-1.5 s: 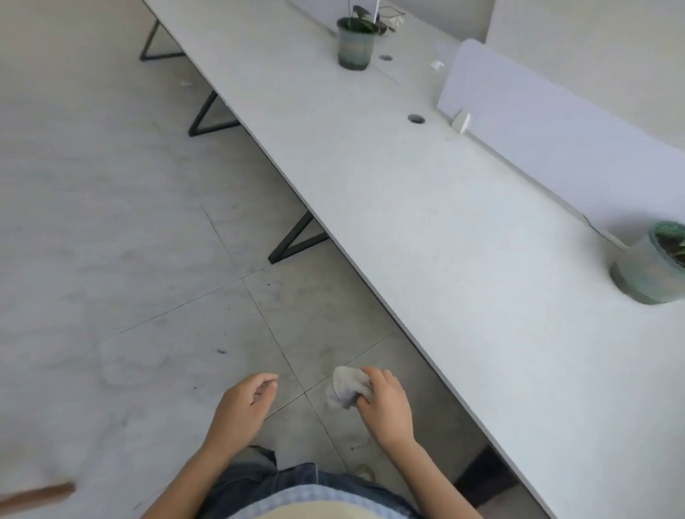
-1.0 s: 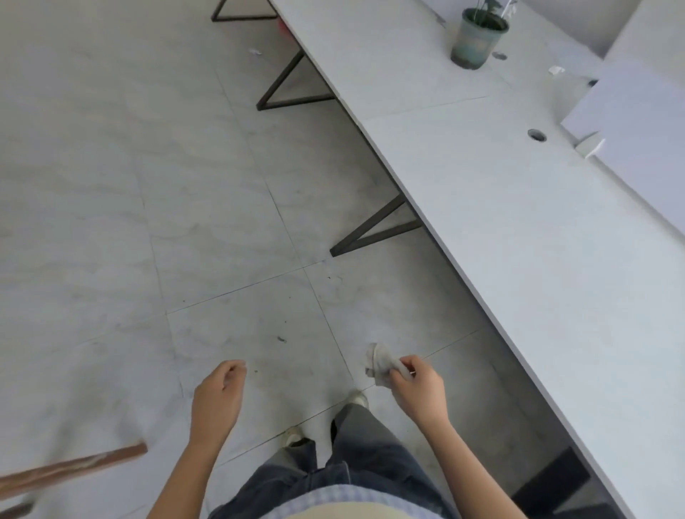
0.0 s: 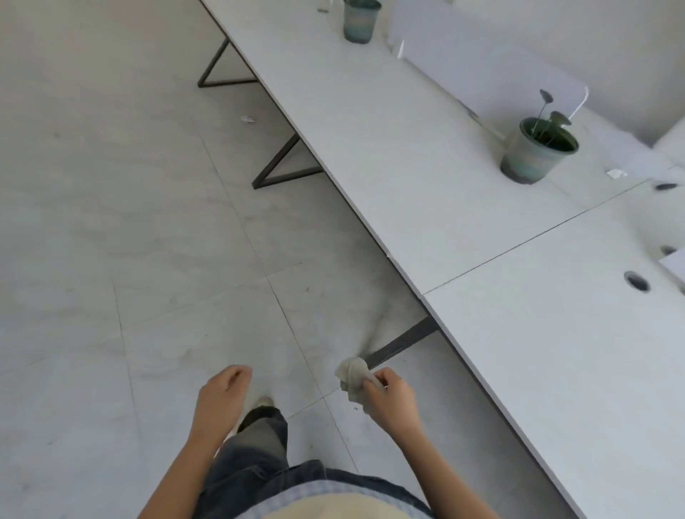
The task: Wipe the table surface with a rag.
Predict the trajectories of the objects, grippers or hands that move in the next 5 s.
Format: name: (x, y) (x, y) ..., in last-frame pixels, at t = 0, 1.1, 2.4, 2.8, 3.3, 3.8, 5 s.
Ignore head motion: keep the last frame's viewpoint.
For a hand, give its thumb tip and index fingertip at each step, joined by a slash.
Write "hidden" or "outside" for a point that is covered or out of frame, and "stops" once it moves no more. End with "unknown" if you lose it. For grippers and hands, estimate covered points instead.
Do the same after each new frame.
gray rag: (354, 378) (497, 206) (487, 181) (471, 171) (461, 159) (558, 212) (439, 210)
left hand: (248, 367)/(258, 374) (367, 180)/(374, 185) (414, 166)/(411, 157) (414, 166)/(412, 157) (415, 165)/(411, 159) (426, 160)/(407, 165) (410, 154)/(407, 156)
right hand: (368, 381)/(369, 392) (498, 215)/(497, 221) (486, 191)/(490, 189) (445, 164)/(455, 178) (440, 159)/(447, 159) (540, 200)/(555, 208) (407, 210)/(416, 208)

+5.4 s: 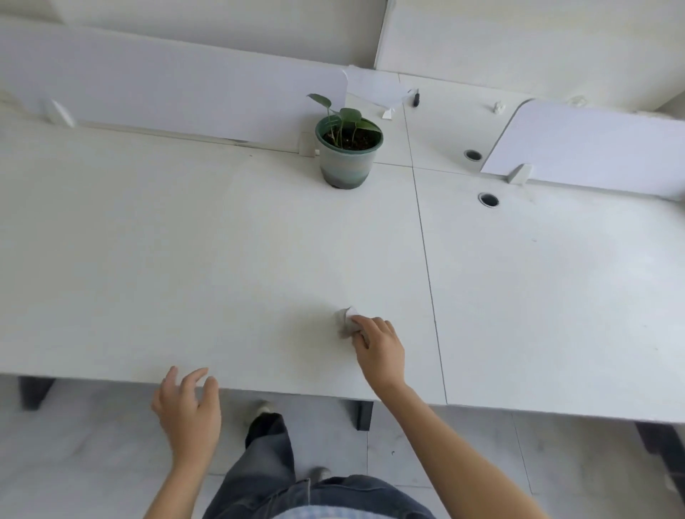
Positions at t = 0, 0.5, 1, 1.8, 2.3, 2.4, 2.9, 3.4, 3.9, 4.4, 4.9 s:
gray rag: (349, 322) (265, 454) outside outside outside outside outside outside outside (21, 155) outside
left hand: (212, 379)/(213, 376) (170, 517)/(179, 503) outside outside outside outside outside outside outside outside outside
right hand: (362, 336)/(350, 322) (279, 459)/(269, 438) outside outside outside outside outside outside outside (3, 159)/(32, 153) outside

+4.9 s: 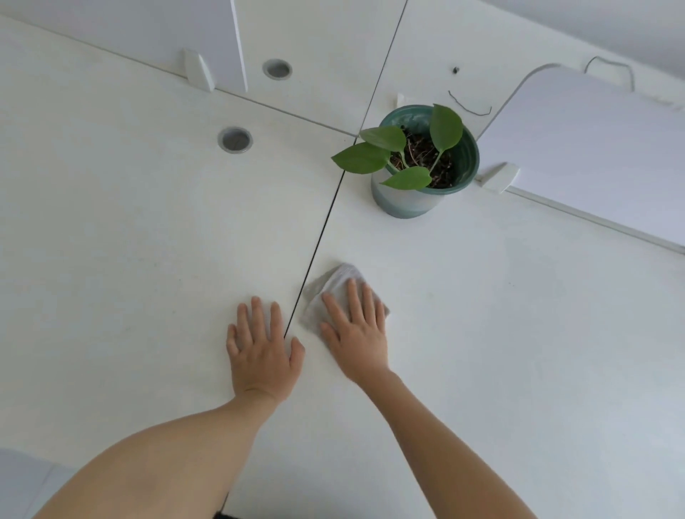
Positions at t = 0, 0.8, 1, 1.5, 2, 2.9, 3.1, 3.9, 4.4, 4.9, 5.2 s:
gray rag: (340, 299) (410, 421) (412, 503) outside outside outside outside outside outside outside outside
left hand: (291, 341)/(271, 315) (292, 338)/(273, 304) (291, 340)/(273, 305) (235, 402)/(242, 377) outside outside outside outside outside outside outside
right hand: (325, 323)/(329, 302) (426, 443)/(411, 417) (423, 505)/(398, 514) outside outside outside outside outside outside outside outside

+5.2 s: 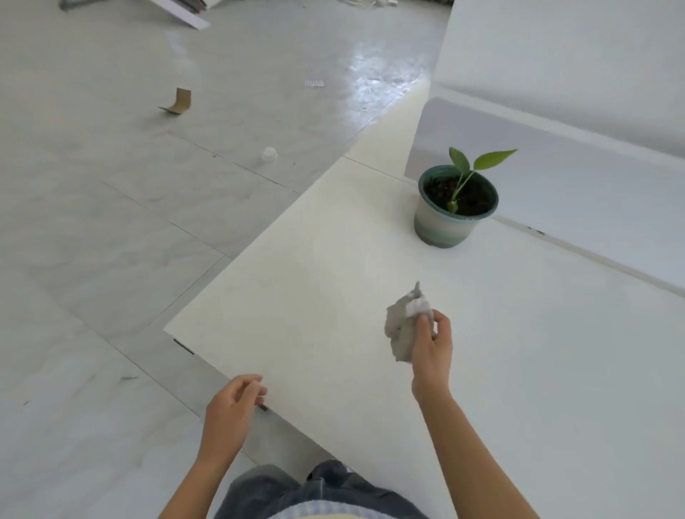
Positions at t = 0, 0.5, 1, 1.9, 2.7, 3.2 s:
gray rag: (407, 323) (481, 297) (383, 225) (483, 290) (450, 345) (248, 299)
left hand: (254, 383)/(266, 381) (299, 292)/(280, 278) (305, 296)/(285, 288) (308, 292)/(288, 286) (314, 284)/(284, 267) (243, 274)/(247, 265)
right hand: (422, 314)/(417, 311) (466, 297)/(474, 294) (372, 234)/(379, 222) (462, 283)/(482, 285) (445, 349)/(452, 340) (250, 309)/(260, 304)

